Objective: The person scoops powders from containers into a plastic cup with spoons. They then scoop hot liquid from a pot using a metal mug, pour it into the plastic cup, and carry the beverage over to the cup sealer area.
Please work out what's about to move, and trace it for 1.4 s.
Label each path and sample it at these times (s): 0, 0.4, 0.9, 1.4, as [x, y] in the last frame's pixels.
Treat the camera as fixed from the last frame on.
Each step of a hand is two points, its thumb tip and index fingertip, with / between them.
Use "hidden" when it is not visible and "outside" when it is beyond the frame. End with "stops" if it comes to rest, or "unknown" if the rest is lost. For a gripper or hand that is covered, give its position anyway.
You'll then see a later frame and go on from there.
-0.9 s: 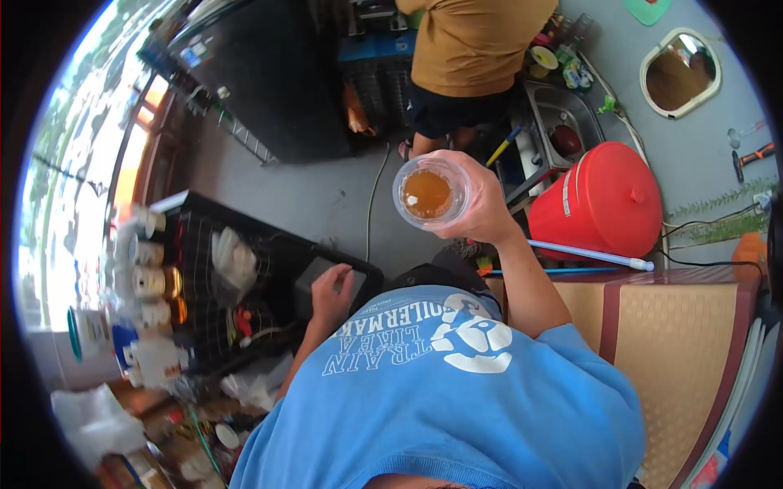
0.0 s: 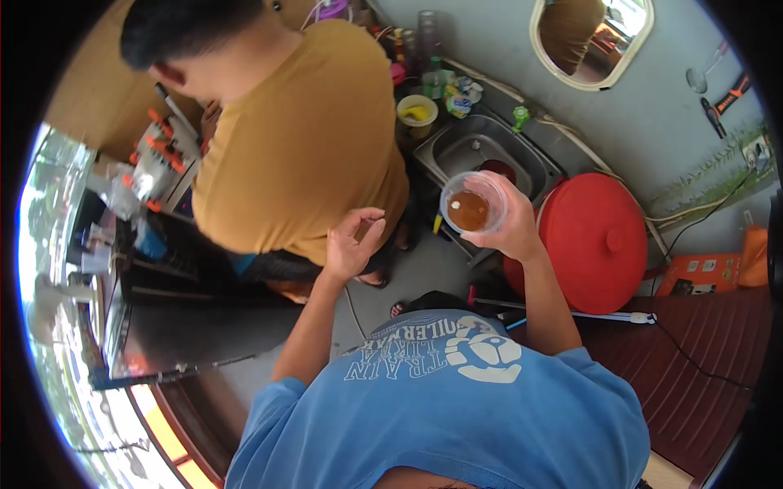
clear plastic cup of brown drink: [472, 204] [545, 172] [562, 171] [558, 169]
left hand: [379, 220]/[377, 212] [425, 116]/[418, 107] [405, 59]/[397, 58] [365, 81]/[359, 83]
right hand: [467, 235]/[477, 172] [535, 187]/[552, 153] [550, 179]/[567, 158] [543, 177]/[561, 155]

